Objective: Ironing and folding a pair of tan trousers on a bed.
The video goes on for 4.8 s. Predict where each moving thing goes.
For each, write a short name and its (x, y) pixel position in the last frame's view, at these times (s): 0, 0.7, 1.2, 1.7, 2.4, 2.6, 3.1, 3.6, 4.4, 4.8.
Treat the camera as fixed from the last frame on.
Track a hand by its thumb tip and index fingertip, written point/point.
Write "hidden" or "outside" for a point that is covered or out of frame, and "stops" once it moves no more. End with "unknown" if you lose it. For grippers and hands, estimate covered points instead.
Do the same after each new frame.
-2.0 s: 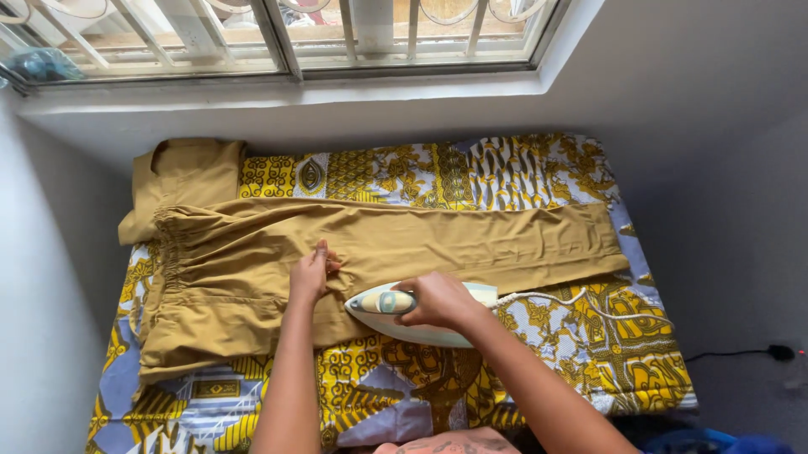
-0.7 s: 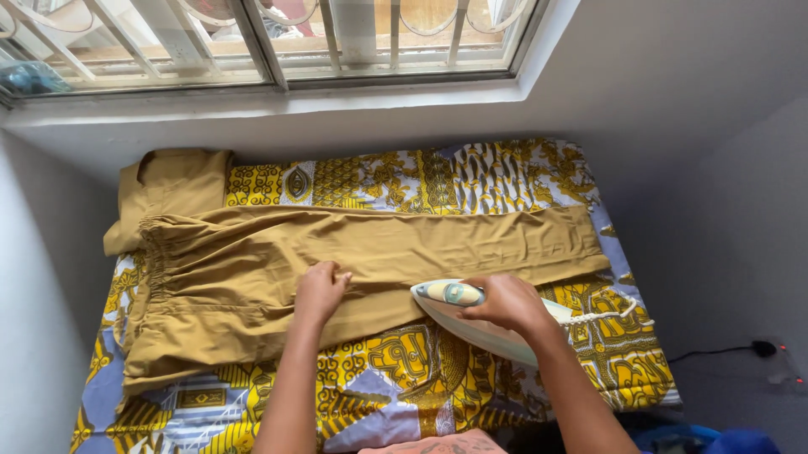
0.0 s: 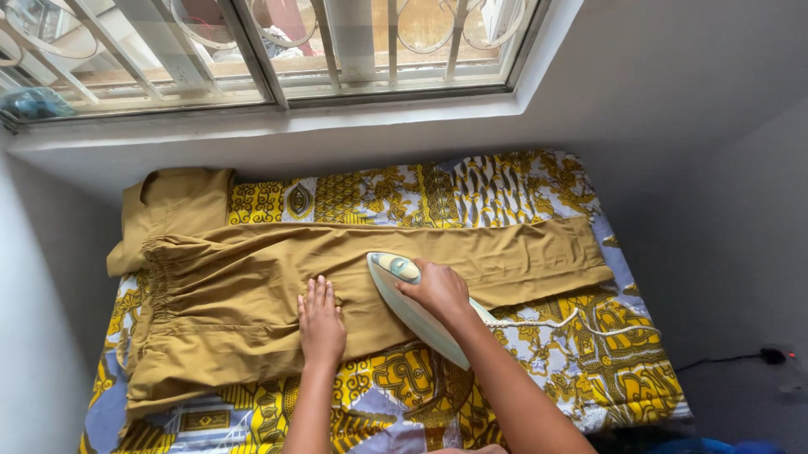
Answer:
white and teal iron: (425, 306) (477, 315) (498, 292) (512, 305) (606, 286) (611, 287) (569, 255) (598, 284) (658, 290) (623, 249)
left hand: (338, 308)/(328, 281) (407, 301)/(393, 273) (407, 303)/(391, 271) (424, 297)/(414, 265) (461, 277)/(442, 256) (487, 270)/(480, 250) (489, 262)/(479, 237) (513, 272)/(489, 242) (522, 280)/(499, 241) (521, 282)/(500, 244)
right hand: (399, 287)/(414, 269) (459, 286)/(475, 277) (484, 257)/(503, 250) (501, 272)/(519, 267) (582, 255)/(601, 249) (578, 259)/(594, 257) (548, 230)/(564, 224) (571, 268)/(587, 259) (630, 275)/(647, 266) (598, 229)/(613, 220)

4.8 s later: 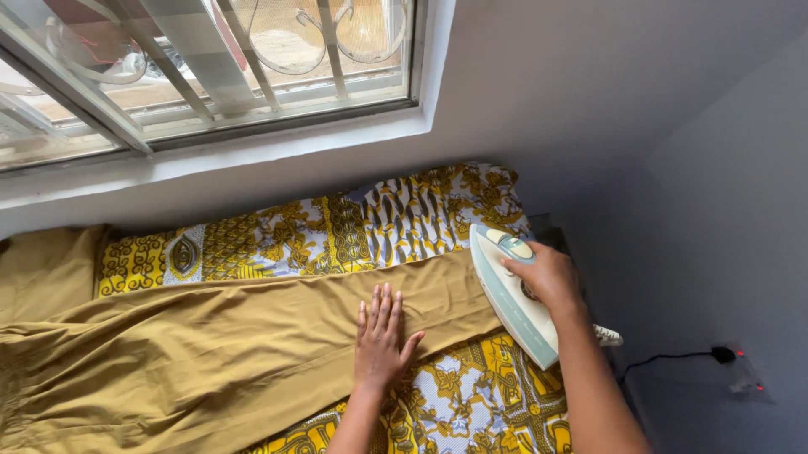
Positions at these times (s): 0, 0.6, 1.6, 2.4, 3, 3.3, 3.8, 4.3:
white and teal iron: (519, 294) (515, 152) (490, 142) stops
tan trousers: (240, 352) (240, 352) (240, 352) (240, 352) (240, 352) (240, 352) (260, 339) (267, 342)
left hand: (423, 330)/(396, 289) (506, 243)/(497, 225) (511, 194)/(488, 174) (382, 326)/(383, 310) (350, 367)/(345, 344) (378, 370)/(368, 347) (379, 334)/(356, 306) (375, 334)/(353, 305)
right hand: (502, 262)/(522, 247) (520, 175)/(535, 152) (528, 167)/(521, 162) (469, 279)/(461, 276) (454, 326)/(447, 318) (497, 308)/(500, 294) (535, 273)/(538, 267) (515, 280)/(531, 273)

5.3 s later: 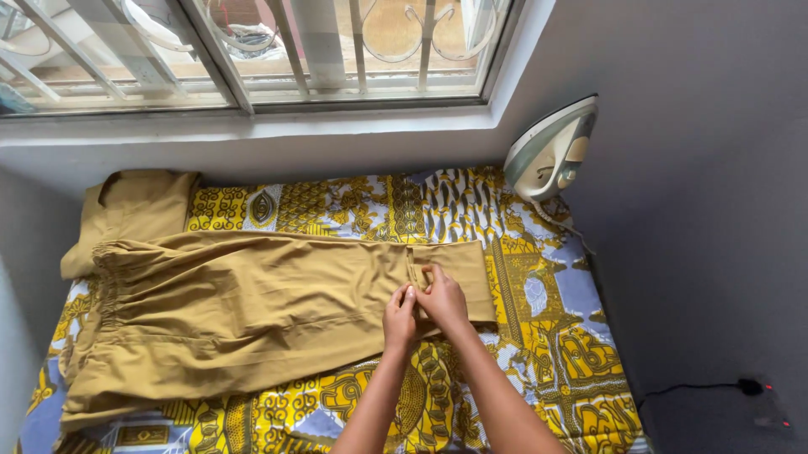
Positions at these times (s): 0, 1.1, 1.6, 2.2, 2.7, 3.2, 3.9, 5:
white and teal iron: (549, 153) (549, 153) (549, 153) (549, 153) (549, 153) (549, 153) (544, 151) (518, 319)
tan trousers: (297, 303) (296, 306) (355, 304) (348, 300) (342, 304) (346, 297) stops
left hand: (410, 290)/(410, 282) (424, 300)/(414, 284) (485, 315)/(484, 289) (475, 319)/(476, 288) (505, 308)/(497, 274) (508, 307)/(496, 270) (506, 298)/(491, 261) (457, 309)/(448, 278)
right hand: (418, 288)/(429, 271) (476, 283)/(480, 280) (529, 297)/(549, 289) (536, 290)/(548, 269) (539, 282)/(544, 284) (540, 270)/(548, 271) (534, 177)/(544, 176) (512, 288)/(514, 304)

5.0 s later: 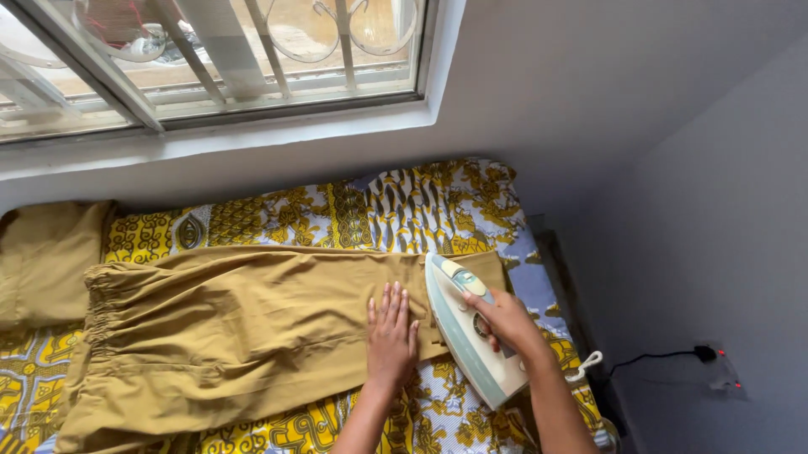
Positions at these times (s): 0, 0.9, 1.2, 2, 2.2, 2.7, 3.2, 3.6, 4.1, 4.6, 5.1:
white and teal iron: (475, 328) (474, 303) (498, 327) (496, 304) (498, 277) (520, 325) (544, 355) (463, 353) (312, 346) (291, 360) (292, 343)
left hand: (415, 320)/(403, 289) (417, 329)/(404, 297) (414, 327)/(403, 295) (445, 324)/(441, 293) (446, 327)/(441, 295) (446, 326)/(438, 292) (430, 319)/(410, 285) (349, 331)/(332, 306) (285, 339)/(261, 307) (259, 326)/(256, 303) (250, 357)/(230, 330)
right hand: (467, 295)/(471, 309) (467, 255)/(481, 274) (487, 280)/(501, 300) (491, 265)/(501, 283) (495, 236)/(505, 254) (521, 282)/(522, 296) (537, 309)/(541, 324) (443, 313)/(453, 319) (304, 302)/(328, 306) (289, 323)/(314, 324) (290, 298)/(314, 310)

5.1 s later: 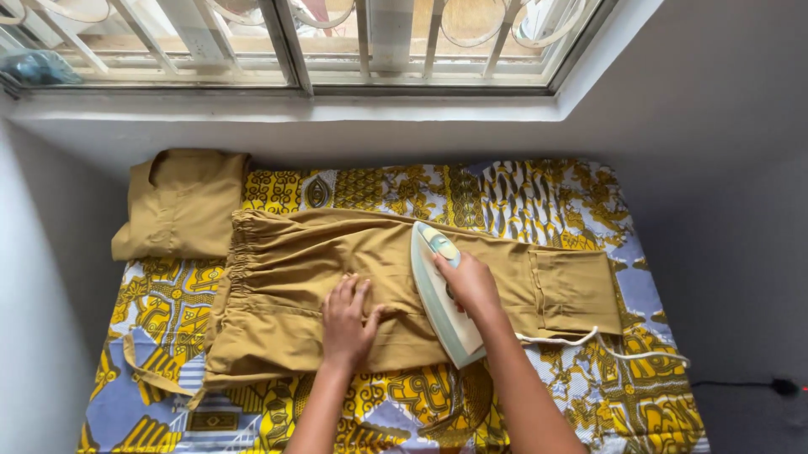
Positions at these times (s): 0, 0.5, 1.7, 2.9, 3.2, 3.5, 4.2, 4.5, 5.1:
white and teal iron: (448, 295) (449, 308) (382, 290) (436, 289) (447, 270) (447, 302) (373, 306) (367, 318) (387, 337)
left hand: (382, 306)/(365, 280) (345, 317)/(350, 313) (325, 250)/(319, 227) (328, 256)/(319, 220) (325, 253)/(317, 220) (353, 306)/(345, 272) (307, 305)/(297, 275) stops
right hand: (436, 256)/(449, 270) (442, 268)/(456, 283) (360, 253)/(379, 259) (430, 245)/(445, 267) (445, 227)/(456, 252) (443, 257)/(455, 278) (354, 269)/(374, 278) (338, 293)/(361, 295) (374, 303)/(394, 303)

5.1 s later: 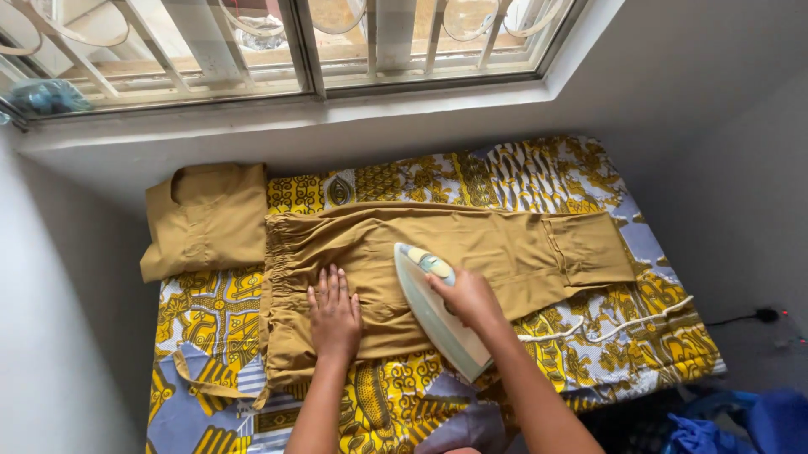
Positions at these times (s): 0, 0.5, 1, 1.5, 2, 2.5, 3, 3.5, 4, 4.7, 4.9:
white and teal iron: (444, 310) (476, 299) (534, 306) (483, 317) (451, 331) (482, 329) (543, 329) (507, 300) (507, 253) (534, 293) (556, 294)
left hand: (356, 296)/(339, 270) (361, 288)/(334, 266) (409, 294)/(403, 288) (359, 328)/(349, 314) (326, 337)/(327, 311) (329, 334)/(330, 312) (336, 332)/(327, 315) (408, 292)/(399, 270) (414, 296)/(401, 272) (411, 286)/(399, 274) (450, 269)/(442, 262)
right hand: (429, 279)/(443, 279) (462, 259)/(475, 274) (520, 305)/(520, 286) (458, 333)/(458, 306) (428, 349)/(433, 326) (456, 335)/(457, 308) (519, 316)/(517, 303) (487, 276)/(503, 285) (495, 213)/(507, 238) (519, 259)/(527, 272) (540, 267)/(544, 273)

